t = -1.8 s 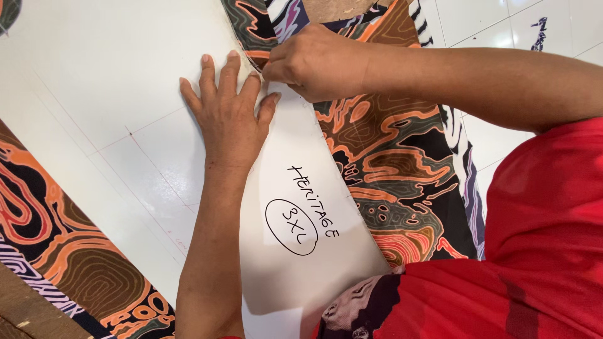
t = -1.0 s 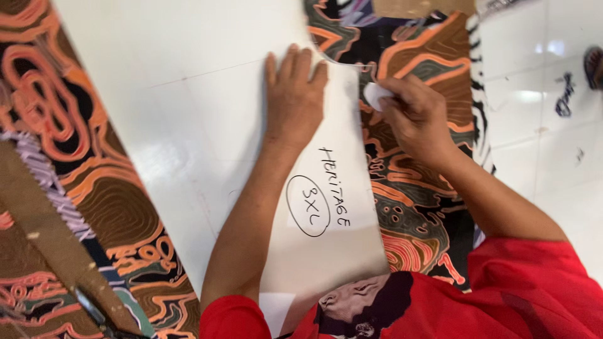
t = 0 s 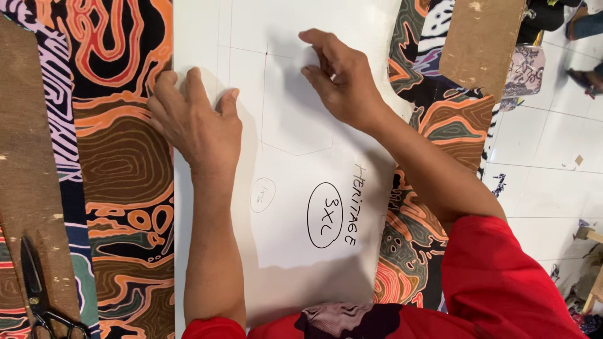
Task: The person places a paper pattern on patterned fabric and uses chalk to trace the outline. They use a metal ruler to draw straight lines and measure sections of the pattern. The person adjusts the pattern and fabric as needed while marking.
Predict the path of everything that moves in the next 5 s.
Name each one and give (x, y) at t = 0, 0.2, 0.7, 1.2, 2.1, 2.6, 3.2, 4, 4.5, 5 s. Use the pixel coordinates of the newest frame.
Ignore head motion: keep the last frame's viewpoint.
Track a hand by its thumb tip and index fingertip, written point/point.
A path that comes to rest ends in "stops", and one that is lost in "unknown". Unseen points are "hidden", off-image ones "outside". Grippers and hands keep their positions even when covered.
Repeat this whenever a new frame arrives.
white paper pattern: (278, 141) (278, 141) (278, 141) (278, 141) (299, 155) (323, 193) (303, 203) (304, 201) (304, 200) (297, 202)
white tailor's chalk: (312, 57) (279, 46) (272, 40) (306, 60) (359, 90) (339, 81) (310, 68) (285, 57) (285, 59) (281, 62)
left hand: (234, 94)/(195, 74) (234, 94)/(193, 67) (236, 93)/(196, 64) (236, 91)/(192, 59) (226, 95)/(220, 98) (236, 175)/(235, 168) (242, 181)/(241, 178) stops
right hand: (310, 70)/(306, 48) (285, 53)/(282, 37) (274, 47)/(271, 35) (276, 52)/(272, 46) (358, 91)/(366, 83) (441, 142)/(446, 131) (313, 74)/(317, 45) (285, 54)/(288, 44) (283, 55)/(287, 46) (281, 48)/(287, 44)

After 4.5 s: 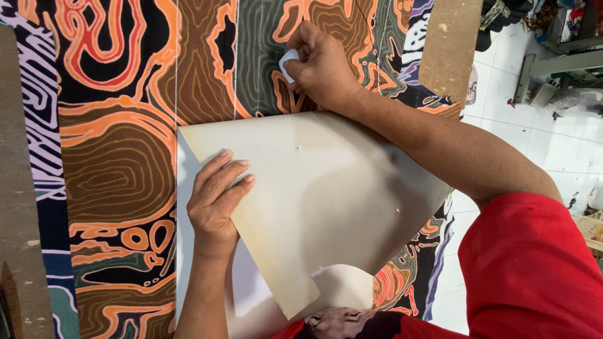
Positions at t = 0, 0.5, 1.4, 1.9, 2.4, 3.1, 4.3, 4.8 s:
white paper pattern: (301, 205) (295, 210) (296, 207) (253, 134) (276, 186) (287, 210) outside hidden
white tailor's chalk: (289, 65) (285, 68) (455, 295) outside (381, 338) outside outside hidden
left hand: (256, 184)/(256, 182) (254, 184)/(254, 181) (238, 166)/(243, 167) (184, 91)/(172, 63) (219, 279)/(193, 254) (211, 338)/outside unknown
right hand: (288, 61)/(292, 52) (286, 54)/(292, 51) (460, 294)/(464, 291) outside/(400, 330) outside/(387, 329) outside/(400, 334) outside outside

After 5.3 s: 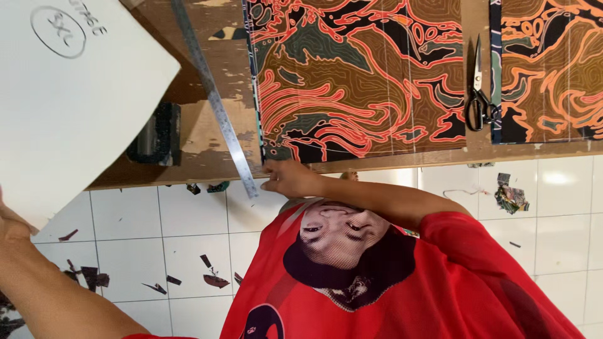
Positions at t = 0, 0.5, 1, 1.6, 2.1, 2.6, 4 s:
white paper pattern: (66, 89) (65, 69) hidden hidden hidden hidden hidden
long metal ruler: (212, 94) (198, 53) (231, 61) (491, 54) outside outside outside
left hand: (23, 189)/(7, 180) (45, 154)/(34, 149) (251, 98)/(247, 97) (506, 152)/(503, 141) outside outside outside
right hand: (264, 188)/(266, 173) (244, 196)/(246, 173) (281, 181)/(282, 153) (512, 176)/(536, 157) outside outside outside

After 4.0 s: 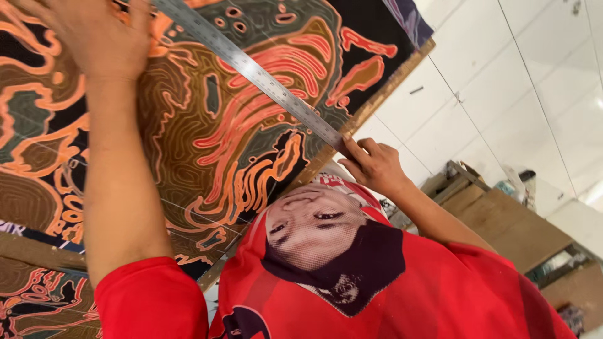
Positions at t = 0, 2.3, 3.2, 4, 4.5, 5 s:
white tailor's chalk: hidden hidden (258, 49) hidden hidden (344, 161)
long metal ruler: (240, 64) (204, 35) (249, 67) (240, 58) (263, 78) (233, 53)
left hand: (138, 3)/outside outside (253, 78)/(220, 46) (274, 99)/(236, 59) (279, 96)/(235, 57) (261, 102)/(224, 66)
right hand: (341, 161)/(345, 137) outside (264, 58)/(255, 34) (257, 71)/(243, 42) (376, 167)/(366, 152) (351, 160)/(353, 159)

